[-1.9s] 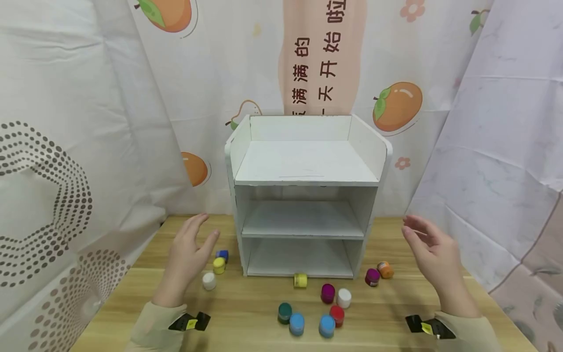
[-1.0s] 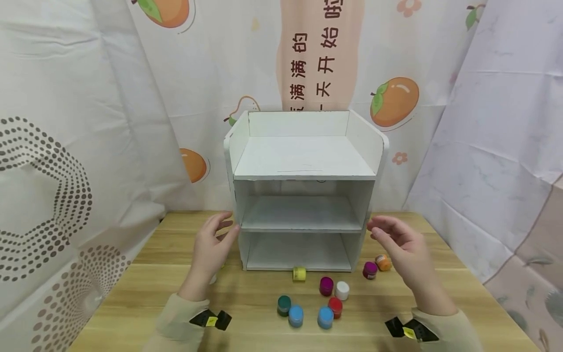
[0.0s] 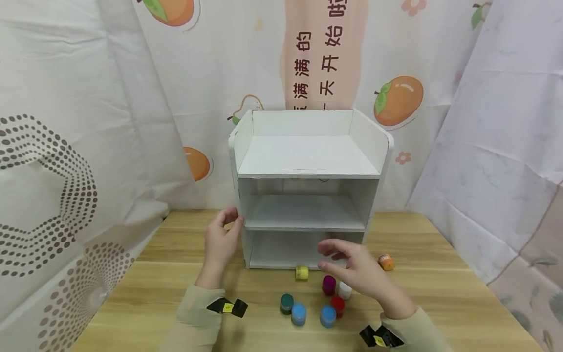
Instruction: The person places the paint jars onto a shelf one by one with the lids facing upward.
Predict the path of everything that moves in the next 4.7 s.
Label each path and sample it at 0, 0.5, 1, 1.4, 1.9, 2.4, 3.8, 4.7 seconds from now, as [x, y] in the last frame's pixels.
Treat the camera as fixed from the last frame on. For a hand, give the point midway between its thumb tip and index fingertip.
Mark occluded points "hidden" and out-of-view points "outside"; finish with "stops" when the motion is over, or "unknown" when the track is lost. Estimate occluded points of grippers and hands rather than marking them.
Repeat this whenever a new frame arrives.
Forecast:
right hand: [324, 258] [315, 270] [305, 290] [304, 308] [305, 317] [309, 315] stops

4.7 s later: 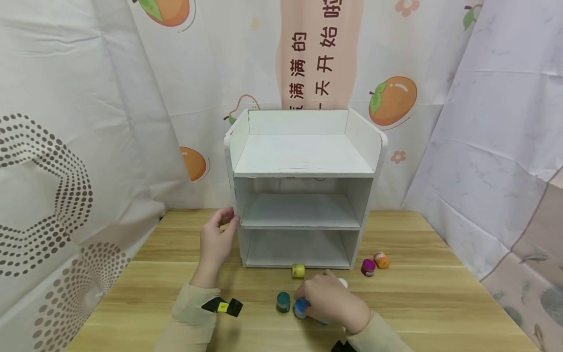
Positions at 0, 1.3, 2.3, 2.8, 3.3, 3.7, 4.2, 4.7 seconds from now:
light blue paint jar: [301, 308] [301, 307] [304, 260] [295, 229] [279, 192] [275, 170] [267, 162] [259, 161]
right hand: [305, 311] [309, 314] [307, 261] [298, 229] [288, 193] [281, 169] [273, 158] [263, 157]

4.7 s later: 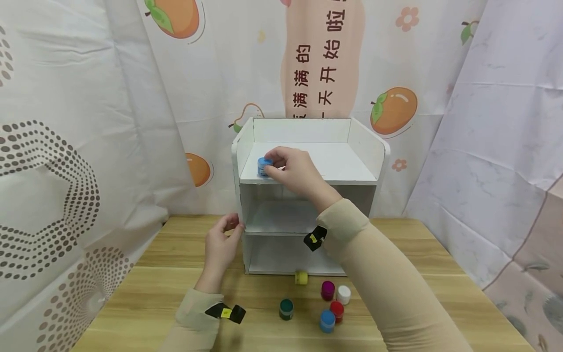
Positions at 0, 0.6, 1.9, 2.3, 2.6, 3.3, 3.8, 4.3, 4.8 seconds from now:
right hand: [268, 164] [263, 163] [273, 154] [298, 169] [310, 196] [323, 237] [327, 248] [310, 268] [290, 294]

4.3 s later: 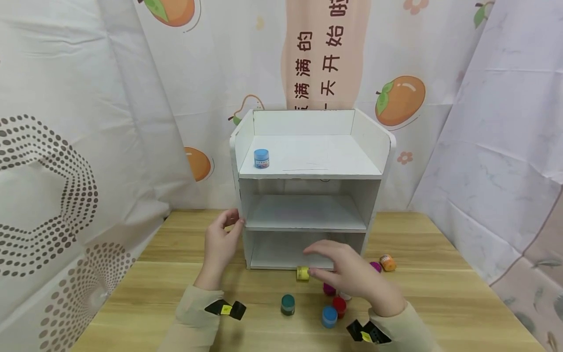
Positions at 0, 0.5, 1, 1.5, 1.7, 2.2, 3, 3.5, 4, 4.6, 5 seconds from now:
right hand: [311, 265] [290, 292] [288, 307] [291, 307] [291, 307] [289, 306] [291, 307] [291, 308] [293, 312] stops

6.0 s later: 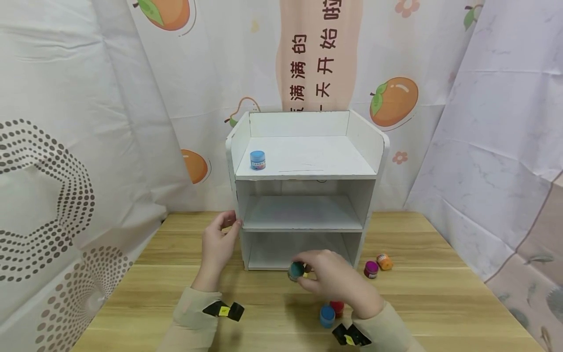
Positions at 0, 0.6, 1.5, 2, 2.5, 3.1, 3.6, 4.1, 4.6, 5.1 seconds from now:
dark green paint jar: [296, 271] [306, 254] [307, 205] [301, 172] [295, 159] [292, 159] [288, 160] stops
right hand: [299, 276] [309, 255] [312, 205] [306, 170] [300, 157] [296, 157] [292, 157] [290, 156] [294, 150] [307, 152]

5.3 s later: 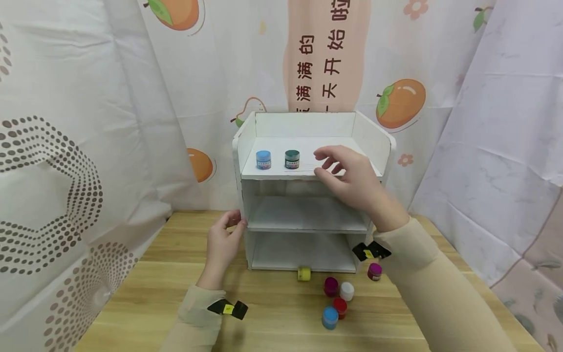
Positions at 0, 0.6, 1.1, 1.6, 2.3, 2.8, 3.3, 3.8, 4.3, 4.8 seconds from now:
light blue paint jar: [330, 317] [330, 317] [330, 317] [330, 317] [330, 317] [330, 316] [318, 309] stops
right hand: [319, 163] [331, 217] [330, 244] [329, 266] [335, 304] [335, 315] [320, 309] [320, 310] [320, 311] [318, 306]

